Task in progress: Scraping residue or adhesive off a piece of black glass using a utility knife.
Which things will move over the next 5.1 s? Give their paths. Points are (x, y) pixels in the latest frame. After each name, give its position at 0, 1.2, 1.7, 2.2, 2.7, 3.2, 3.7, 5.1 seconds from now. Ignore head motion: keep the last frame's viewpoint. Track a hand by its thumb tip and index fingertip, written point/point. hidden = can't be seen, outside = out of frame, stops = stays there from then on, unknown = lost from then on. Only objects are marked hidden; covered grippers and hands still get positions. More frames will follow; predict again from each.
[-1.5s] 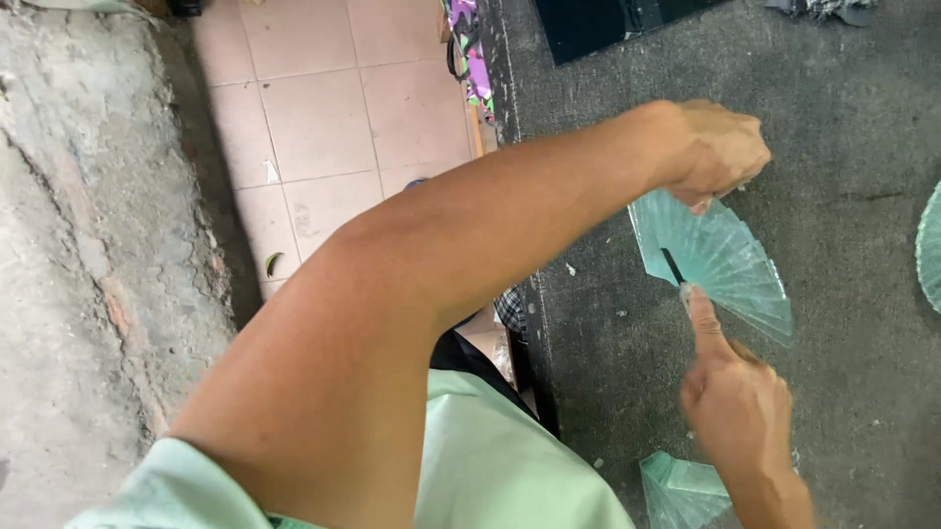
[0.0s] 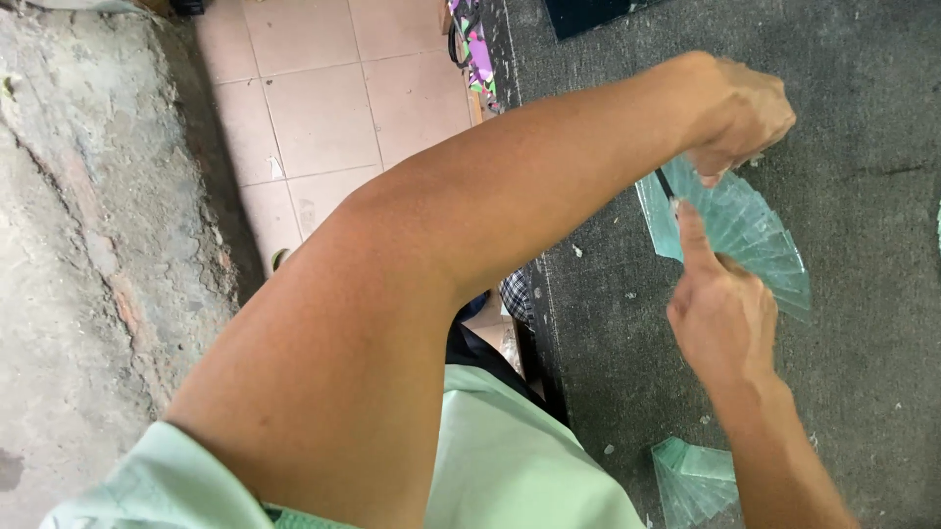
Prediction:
utility knife: (679, 210) (671, 190) (679, 231) (704, 282) (704, 288) (672, 196) (682, 225) (674, 198)
left hand: (708, 189)/(715, 159) (707, 193)/(733, 153) (707, 184)/(708, 168) (703, 180)/(703, 154) (697, 180)/(695, 164) (738, 167)/(752, 150) (701, 182)/(698, 158) (708, 195)/(737, 156)
right hand: (689, 300)/(685, 207) (673, 281)/(680, 184) (687, 316)/(687, 226) (723, 370)/(712, 279) (732, 375)/(716, 286) (701, 290)/(701, 199) (697, 319)/(691, 225) (679, 289)/(681, 193)

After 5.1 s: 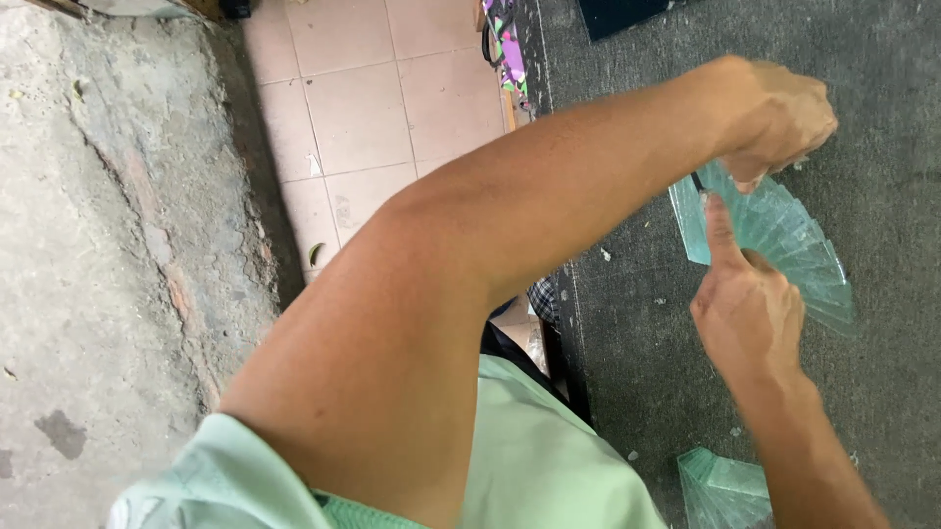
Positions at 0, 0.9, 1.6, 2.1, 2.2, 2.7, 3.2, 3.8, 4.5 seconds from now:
utility knife: (709, 203) (715, 232) (743, 297) (693, 398) (696, 410) (721, 312) (807, 254) (840, 217) (763, 222)
fan-shaped stack of green glass strips: (762, 232) (757, 239) (760, 242) (760, 251) (754, 249) (841, 174) (895, 197) (881, 178) (864, 186)
left hand: (745, 200)/(778, 161) (744, 197)/(737, 168) (734, 181)/(750, 156) (738, 224)/(755, 199) (740, 216)/(749, 198) (843, 172)/(811, 157) outside outside outside
right hand: (712, 295)/(715, 199) (729, 328)/(722, 229) (769, 397)/(750, 297) (677, 423)/(689, 399) (678, 426)/(681, 412) (692, 327)/(731, 301) (757, 278)/(803, 268) (797, 242)/(838, 237) (696, 226)/(765, 224)

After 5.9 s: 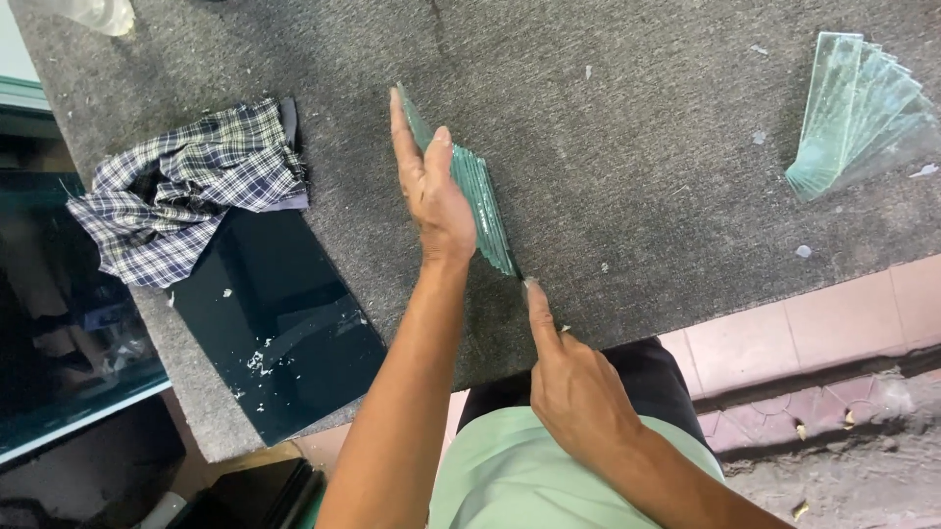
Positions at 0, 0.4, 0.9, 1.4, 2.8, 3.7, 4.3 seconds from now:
utility knife: (528, 292) (525, 300) (524, 295) (529, 309) (479, 297) (206, 427) (253, 478)
left hand: (436, 134)/(392, 92) (436, 130)/(391, 88) (440, 139)/(397, 93) (447, 132)/(395, 100) (312, 482)/(294, 467) (98, 485)/(115, 437) (80, 456)/(87, 484)
right hand: (549, 364)/(534, 287) (554, 379)/(529, 299) (558, 377)/(527, 294) (551, 382)/(535, 307) (494, 325)/(488, 289) (187, 446)/(191, 433) (241, 503)/(268, 464)

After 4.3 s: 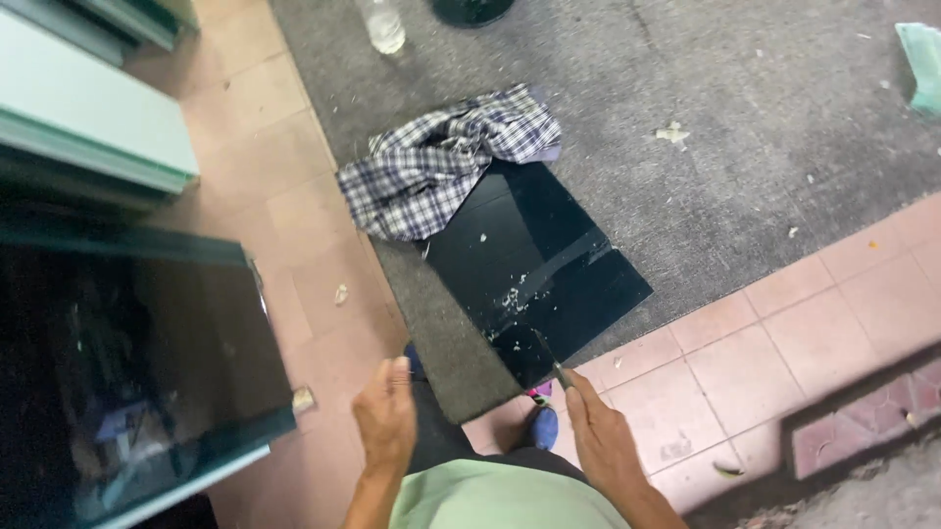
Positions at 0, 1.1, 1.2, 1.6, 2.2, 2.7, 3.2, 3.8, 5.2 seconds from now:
utility knife: (563, 378) (512, 335) (499, 341) (494, 317) (495, 311) (513, 289) (517, 304) (520, 321) (545, 314)
left hand: (400, 362)/(399, 398) (484, 299)/(494, 304) (467, 276)/(479, 281) (469, 199)/(466, 161) (463, 186)/(453, 143) (473, 232)/(477, 205) (574, 306)/(562, 309) (520, 328)/(514, 349) (548, 322)/(548, 337)
right hand: (571, 391)/(562, 373) (494, 360)/(513, 345) (485, 372)/(502, 348) (477, 334)/(493, 317) (472, 330)/(492, 314) (481, 319)/(497, 287) (561, 325)/(582, 314) (526, 347)/(528, 321) (562, 328)/(552, 305)

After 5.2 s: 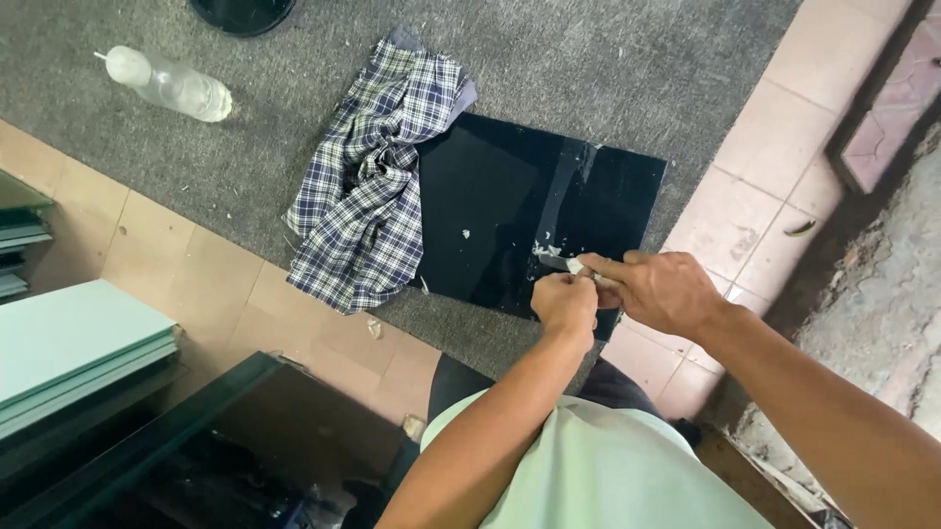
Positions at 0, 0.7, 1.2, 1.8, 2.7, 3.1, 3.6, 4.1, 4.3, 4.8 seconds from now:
utility knife: (579, 269) (616, 288) (735, 350) (672, 311) (569, 259) (571, 261) (578, 267) (572, 286) (568, 246) (575, 254)
left hand: (586, 274)/(595, 285) (586, 286)/(570, 297) (637, 277)/(612, 218) (561, 253)/(556, 224) (573, 267)/(589, 275) (570, 262)/(583, 271) (587, 266)/(596, 274) (583, 285)/(594, 301) (569, 246)/(578, 255) (583, 253)/(588, 257)
right hand: (608, 278)/(581, 258) (631, 307)/(624, 271) (728, 361)/(712, 354) (683, 333)/(686, 307) (593, 274)/(573, 253) (596, 272)/(576, 252) (602, 281)/(584, 261) (595, 296)/(575, 277) (583, 259)/(571, 240) (597, 267)/(579, 246)

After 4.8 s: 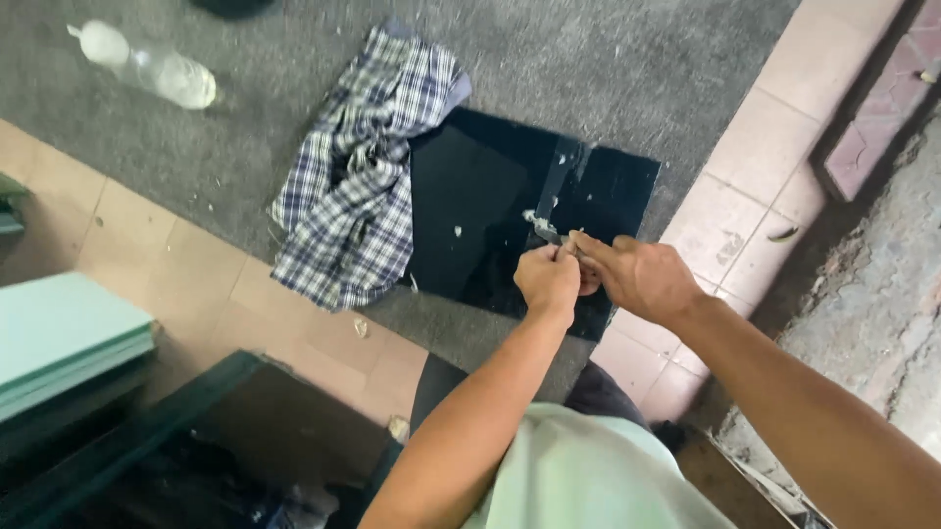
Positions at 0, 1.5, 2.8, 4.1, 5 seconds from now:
utility knife: (570, 247) (584, 192) (587, 192) (587, 212) (599, 154)
left hand: (579, 246)/(584, 251) (589, 186)/(586, 194) (585, 194)/(585, 202) (588, 212)/(589, 223) (597, 159)/(601, 169)
right hand: (593, 261)/(575, 239) (595, 207)/(585, 187) (603, 206)/(612, 210) (612, 229)/(601, 220) (621, 167)/(613, 153)

